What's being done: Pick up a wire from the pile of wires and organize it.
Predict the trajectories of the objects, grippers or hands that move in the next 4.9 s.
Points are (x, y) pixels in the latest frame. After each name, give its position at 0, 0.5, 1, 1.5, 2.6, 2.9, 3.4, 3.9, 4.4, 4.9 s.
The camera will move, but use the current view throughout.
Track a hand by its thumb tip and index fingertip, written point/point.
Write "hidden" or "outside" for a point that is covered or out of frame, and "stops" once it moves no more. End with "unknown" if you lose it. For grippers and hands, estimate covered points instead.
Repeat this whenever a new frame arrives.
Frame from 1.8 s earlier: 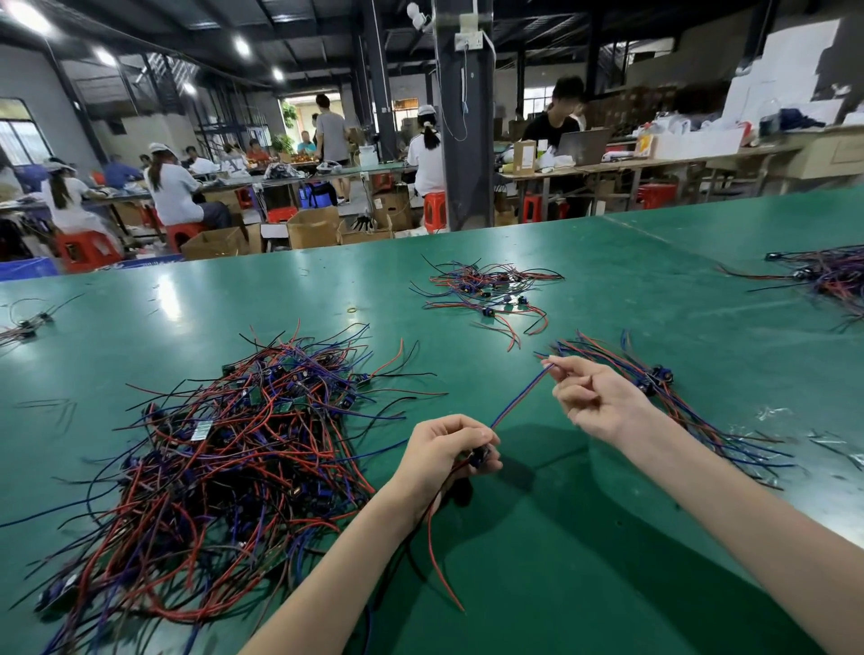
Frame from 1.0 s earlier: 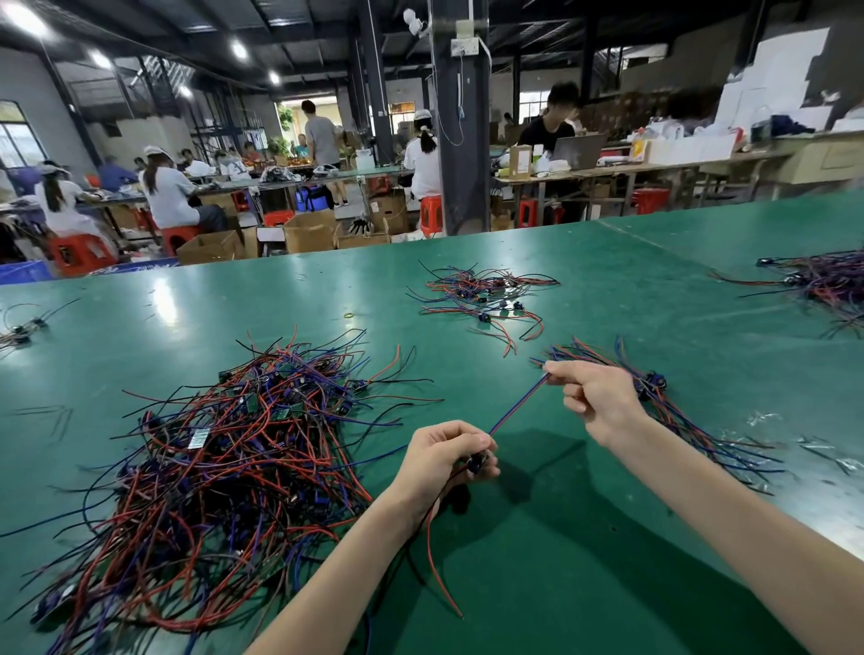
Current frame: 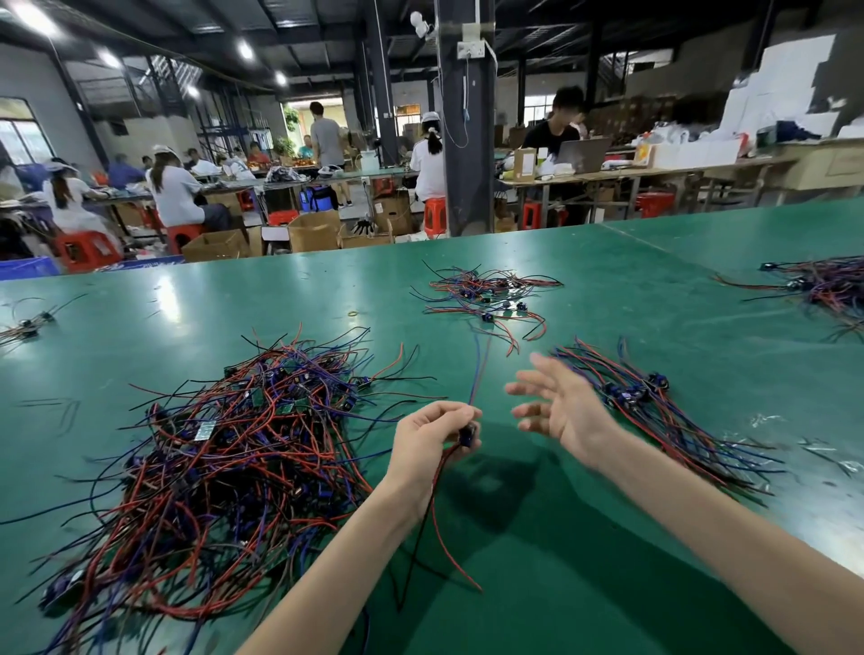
small circuit module with red, blue and black wires: (466, 435) (457, 420) (472, 402) (459, 402) (460, 411) (449, 403) (434, 389) (416, 380) (395, 371) (389, 372)
left hand: (472, 415)/(479, 420) (455, 397)/(463, 397) (475, 417)/(479, 413) (469, 421)/(465, 413) (472, 426)/(467, 423) (465, 417)/(461, 412) (448, 399)/(445, 398) (431, 386)/(427, 388) (411, 376)/(410, 374) (404, 374)/(402, 383)
right hand: (526, 362)/(511, 380) (445, 446)/(447, 443) (468, 429)/(463, 426) (463, 429)/(465, 450) (464, 449)/(464, 453) (465, 453)/(463, 460) (469, 456)/(469, 461) (475, 461)/(478, 469) (479, 456)/(478, 467) (494, 448)/(474, 452)

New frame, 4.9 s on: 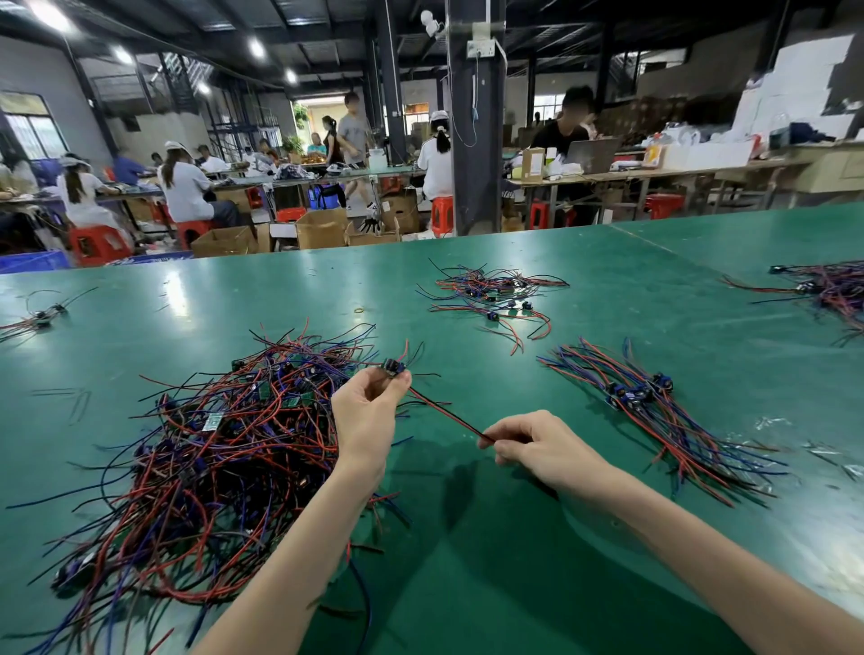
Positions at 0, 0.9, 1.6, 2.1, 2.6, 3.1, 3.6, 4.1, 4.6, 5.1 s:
small circuit module with red, blue and black wires: (394, 367) (434, 373) (397, 371) (448, 377) (420, 370) (426, 367) (423, 369) (407, 362) (493, 395) (513, 390)
left hand: (408, 369)/(406, 379) (444, 377)/(439, 385) (412, 373)/(408, 378) (466, 388)/(458, 395) (440, 378)/(435, 382) (442, 374)/(438, 373) (440, 373)/(435, 373) (428, 370)/(421, 369) (509, 419)/(500, 402) (452, 385)/(459, 373)
right hand: (496, 445)/(477, 448) (532, 431)/(508, 430) (506, 440)/(473, 432) (517, 429)/(491, 470) (511, 470)/(518, 492) (515, 464)/(546, 475) (514, 461)/(554, 467) (527, 374)/(574, 437) (492, 410)/(501, 425) (510, 397)/(520, 414)

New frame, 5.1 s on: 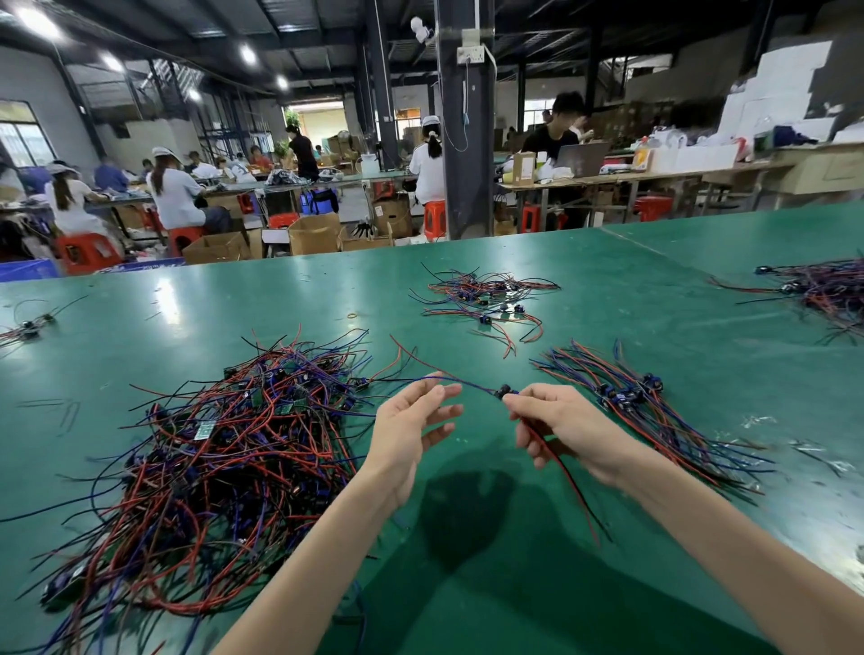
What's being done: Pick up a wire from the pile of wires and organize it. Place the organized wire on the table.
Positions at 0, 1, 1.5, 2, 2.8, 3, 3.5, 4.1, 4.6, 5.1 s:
small circuit module with red and blue wires: hidden hidden hidden hidden (445, 420) (448, 431) (502, 309) hidden hidden hidden
small circuit module with red, blue and black wires: hidden hidden hidden hidden hidden hidden hidden (357, 386) (367, 395) (426, 371)
left hand: (444, 389)/(451, 378) (444, 411)/(456, 393) (327, 387)/(344, 364) (304, 381)/(305, 378) (442, 419)/(444, 418) (443, 423)/(448, 427) (447, 433)/(463, 433) (436, 440)/(450, 446) (441, 443)/(456, 445) (428, 431)/(444, 426)
right hand: (501, 400)/(512, 417) (632, 402)/(646, 389) (519, 411)/(531, 420) (519, 413)/(534, 421) (537, 392)/(540, 371) (491, 435)/(477, 399) (512, 300)/(510, 321) (360, 385)/(354, 372) (362, 388)/(366, 378) (419, 379)/(429, 359)

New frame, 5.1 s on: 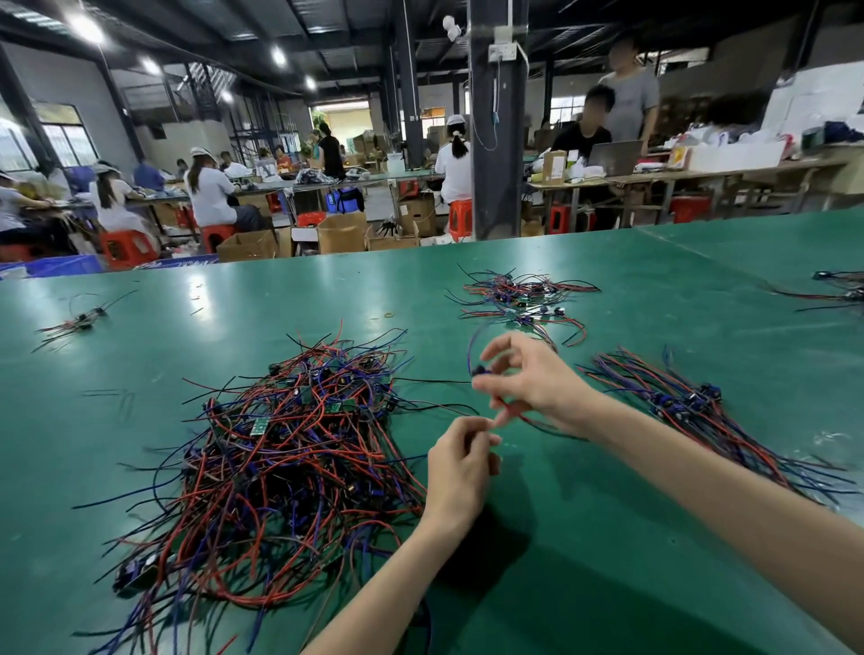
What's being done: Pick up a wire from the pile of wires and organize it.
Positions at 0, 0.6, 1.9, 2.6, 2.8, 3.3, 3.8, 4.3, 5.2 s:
small circuit module with red, blue and black wires: (481, 374) (516, 451) (532, 473) (531, 474) (531, 474) (529, 473) (541, 459) (537, 464) (518, 480)
left hand: (480, 435)/(497, 430) (494, 431)/(492, 424) (445, 389)/(452, 392) (425, 378)/(435, 389) (427, 378)/(435, 383) (430, 377)/(438, 379) (478, 395)/(478, 369) (463, 388)/(466, 370) (435, 390)/(437, 371)
right hand: (474, 383)/(483, 362) (505, 466)/(519, 436) (522, 468)/(530, 481) (522, 474)/(527, 485) (522, 475)/(528, 484) (521, 473)/(529, 483) (532, 457)/(536, 468) (530, 462)/(530, 475) (511, 477)/(515, 497)

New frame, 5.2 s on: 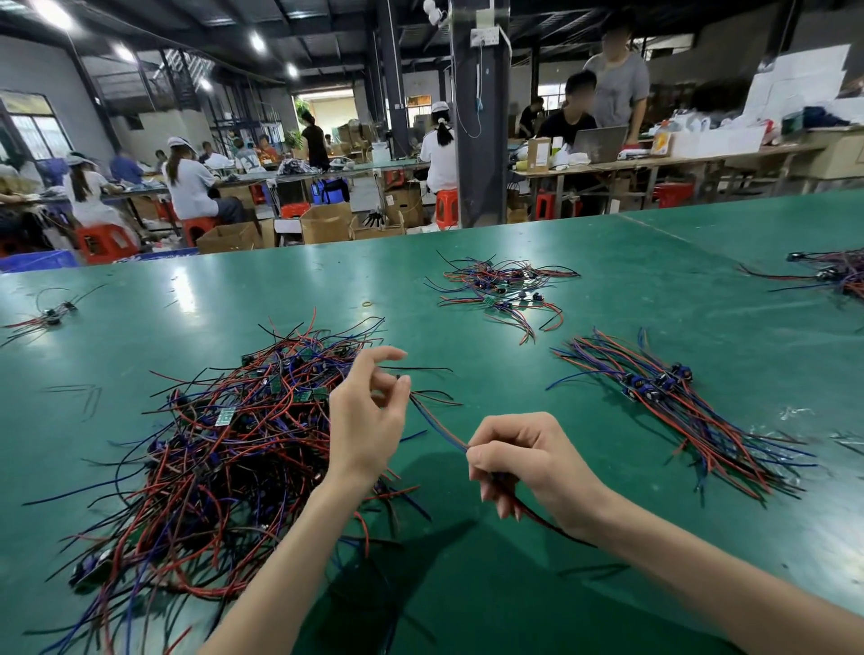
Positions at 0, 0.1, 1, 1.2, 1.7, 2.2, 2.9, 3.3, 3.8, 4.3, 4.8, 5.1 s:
small circuit module with red, blue and black wires: (481, 462) (483, 461) (490, 457) (487, 461) (484, 473) (486, 469) (471, 417) (472, 419) (469, 424) (472, 415) (467, 405) (454, 391)
left hand: (401, 375)/(402, 356) (385, 375)/(374, 354) (379, 369)/(363, 356) (377, 365)/(361, 353) (382, 362)/(367, 350) (385, 358)/(370, 344) (459, 399)/(474, 405) (470, 405)/(473, 406) (465, 406)/(468, 414) (466, 403)/(471, 406) (458, 390)/(465, 404) (446, 380)/(453, 393)
right hand: (471, 458)/(474, 478) (477, 458)/(479, 476) (478, 452)/(483, 469) (474, 455)/(477, 471) (467, 469)/(475, 484) (468, 461)/(473, 477) (467, 430)/(470, 432) (469, 440)/(474, 444) (482, 434)/(483, 455) (483, 425)/(477, 452) (481, 425)/(483, 460) (485, 423)/(481, 453)

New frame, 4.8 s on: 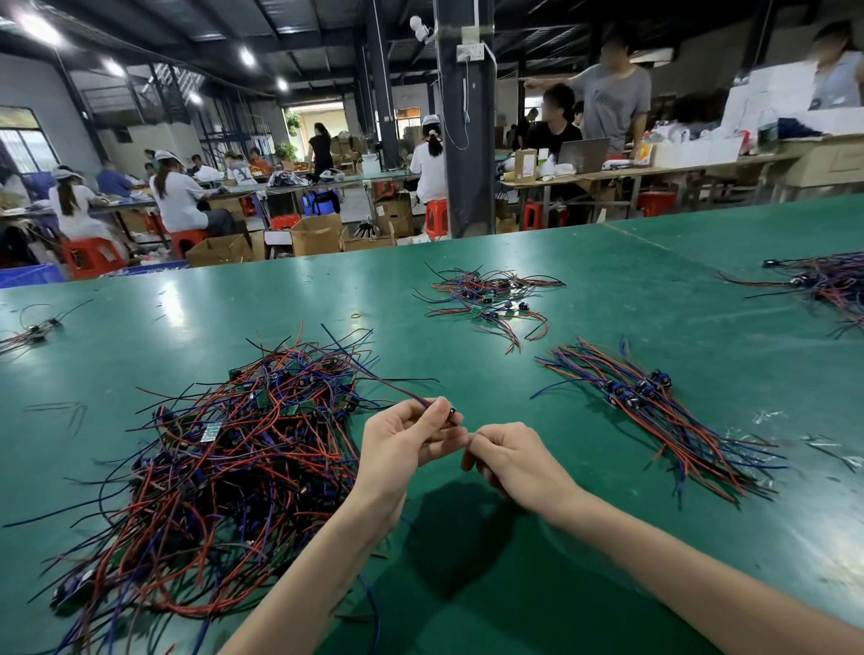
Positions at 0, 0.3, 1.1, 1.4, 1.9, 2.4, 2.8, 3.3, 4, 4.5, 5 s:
small circuit module with red, blue and black wires: (451, 416) (439, 402) (398, 385) (383, 376) (359, 378) (354, 378) (376, 398) (369, 385) (459, 432) (572, 323) (643, 398)
left hand: (442, 401)/(449, 416) (430, 393)/(437, 404) (391, 373)/(400, 383) (375, 365)/(385, 376) (352, 367)/(363, 372) (349, 368)/(355, 372) (373, 383)/(378, 391) (365, 372)/(370, 383) (461, 414)/(464, 434) (458, 411)/(471, 427) (457, 427)/(470, 433)
right hand: (466, 436)/(468, 470) (469, 433)/(465, 463) (483, 445)/(468, 459) (473, 434)/(481, 463) (471, 459)/(450, 473) (455, 454)/(456, 474) (446, 466)/(440, 485) (480, 460)/(483, 485) (455, 450)/(450, 478) (567, 352)/(562, 365) (650, 412)/(656, 408)

